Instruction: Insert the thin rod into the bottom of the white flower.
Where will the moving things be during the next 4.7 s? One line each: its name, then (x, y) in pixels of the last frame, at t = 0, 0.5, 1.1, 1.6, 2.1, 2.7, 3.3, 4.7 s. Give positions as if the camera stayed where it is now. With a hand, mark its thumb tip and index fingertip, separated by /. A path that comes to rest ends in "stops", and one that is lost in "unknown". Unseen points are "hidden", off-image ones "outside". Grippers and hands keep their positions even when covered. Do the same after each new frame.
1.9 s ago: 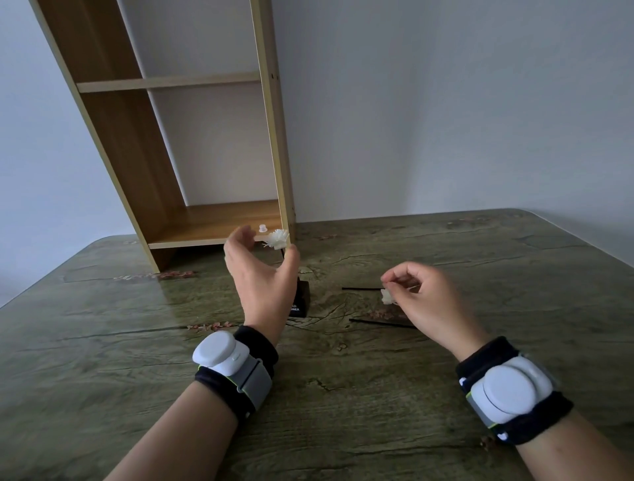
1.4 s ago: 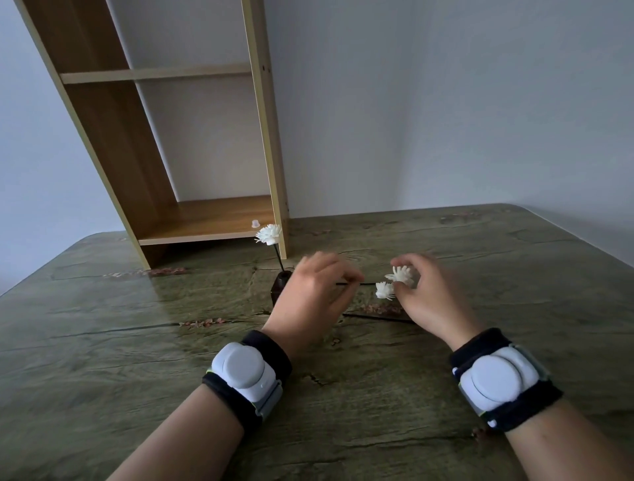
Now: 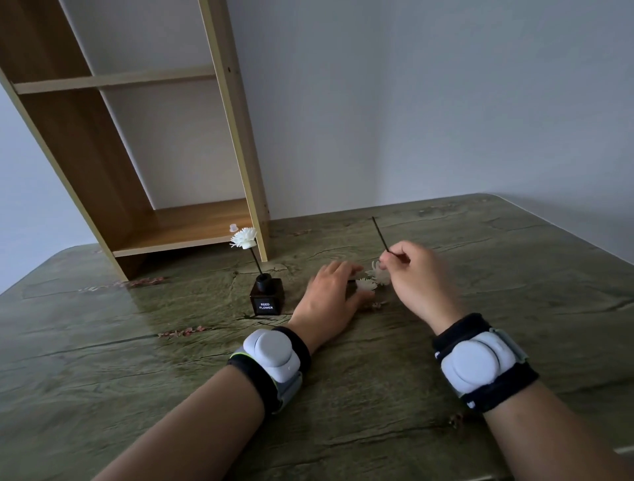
small white flower: (366, 285) (350, 279) (335, 269) (336, 268) (335, 268) (313, 245) (289, 235) (270, 230)
thin black rod: (385, 246) (387, 240) (376, 240) (374, 243) (378, 248) (355, 246) (321, 257) (268, 252)
left hand: (371, 291)/(361, 269) (349, 274)/(352, 272) (326, 271)/(335, 265) (327, 269)/(333, 264) (328, 268)/(329, 261) (304, 252)/(301, 244) (319, 257)/(326, 255) (272, 256)/(266, 258)
right hand: (387, 251)/(381, 260) (380, 246)/(378, 249) (370, 249)/(366, 247) (366, 252)/(363, 251) (366, 256)/(362, 257) (376, 249)/(374, 246) (344, 278)/(344, 274) (349, 275)/(346, 273)

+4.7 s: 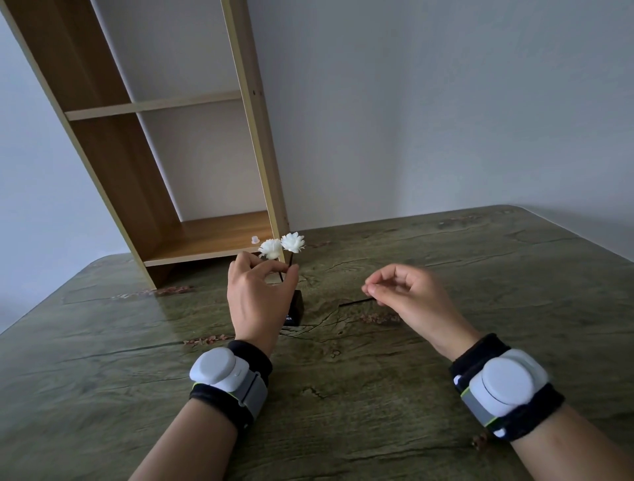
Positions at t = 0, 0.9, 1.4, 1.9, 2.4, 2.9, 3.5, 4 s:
small white flower: (292, 242) (293, 255) stops
large white flower: (393, 296) (393, 296) (392, 294) (391, 292) (390, 291) (371, 288) (371, 289) (366, 284)
thin black rod: (290, 264) (288, 279) stops
thin black rod: (360, 301) (360, 301) (363, 305) (371, 283) (381, 266) (360, 270) (391, 261) (378, 275)
left hand: (294, 268)/(288, 270) (349, 286)/(349, 286) (349, 303)/(356, 296) (342, 279)/(346, 278) (385, 303)/(390, 308) (382, 296)/(390, 297) (373, 299)/(382, 297) (372, 288)/(379, 286)
right hand: (370, 288)/(366, 286) (398, 283)/(391, 277) (370, 299)/(366, 296) (389, 279)/(385, 281) (386, 264)/(382, 268) (373, 267)/(363, 265) (402, 253)/(401, 249) (383, 268)/(381, 263)

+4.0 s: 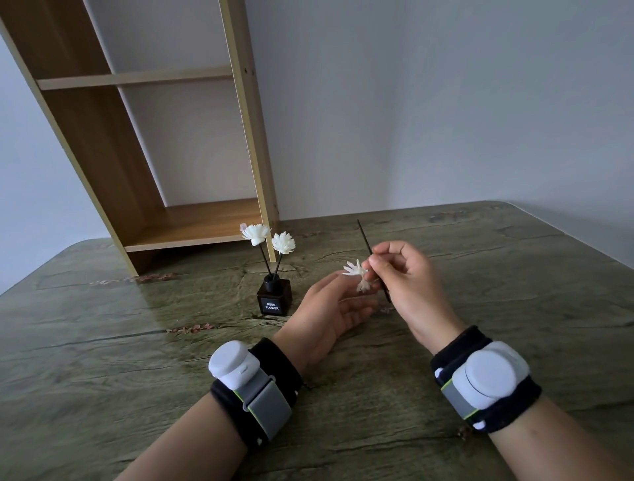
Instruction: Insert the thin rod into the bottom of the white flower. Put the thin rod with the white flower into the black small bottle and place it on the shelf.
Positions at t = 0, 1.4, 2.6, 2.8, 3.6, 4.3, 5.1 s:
large white flower: (358, 274) (351, 279) (339, 234) (315, 246) (196, 202) (238, 220) (239, 254)
thin black rod: (374, 262) (398, 238) (394, 245) (372, 257) (243, 244) (261, 259) (260, 269)
left hand: (363, 278)/(370, 277) (360, 287)/(355, 270) (341, 264)/(334, 253) (349, 267)/(351, 265) (225, 228)/(224, 226) (253, 244)/(254, 246) (273, 277)/(258, 265)
right hand: (375, 259)/(373, 253) (392, 242)/(394, 237) (388, 249)/(389, 243) (368, 264)/(368, 254) (361, 276)/(357, 269) (366, 274)/(362, 268) (362, 282)/(357, 276)

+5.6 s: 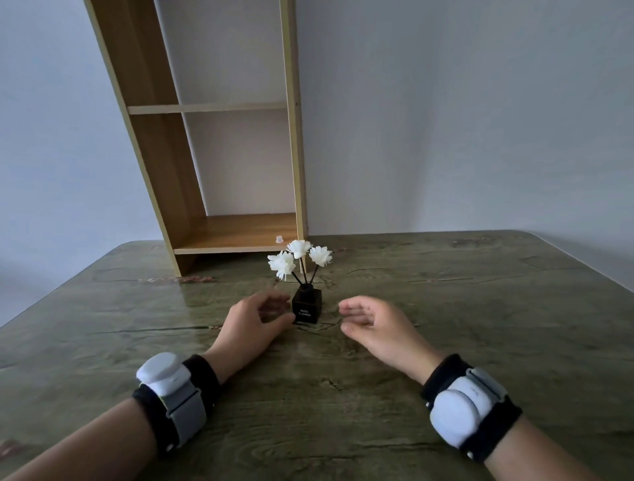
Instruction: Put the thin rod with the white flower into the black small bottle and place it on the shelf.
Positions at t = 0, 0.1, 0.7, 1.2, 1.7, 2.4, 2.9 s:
white flower on a black rod: (299, 248) (299, 248) (254, 216) (198, 183) (189, 185) stops
small white flower: (320, 256) (320, 256) (282, 225) (227, 187) (213, 189) stops
large white flower: (281, 264) (281, 264) (250, 237) (192, 198) (181, 193) (174, 192) (174, 192)
thin black rod: (313, 277) (313, 277) (272, 244) (221, 207) (209, 206) stops
thin black rod: (296, 279) (296, 279) (258, 250) (206, 212) (194, 208) (189, 207) (189, 207)
small black bottle: (307, 304) (307, 304) (263, 267) (214, 234) (203, 231) (198, 230) hidden
left hand: (291, 318)/(289, 299) (291, 316)/(290, 299) (252, 275)/(249, 262) (204, 239)/(201, 231) (194, 245)/(195, 227) (195, 250)/(189, 225) (220, 222)/(214, 215)
right hand: (342, 327)/(337, 305) (326, 327)/(328, 296) (272, 291)/(272, 261) (225, 251)/(227, 225) (218, 246)/(203, 234) (217, 250)/(209, 230) (256, 222)/(253, 220)

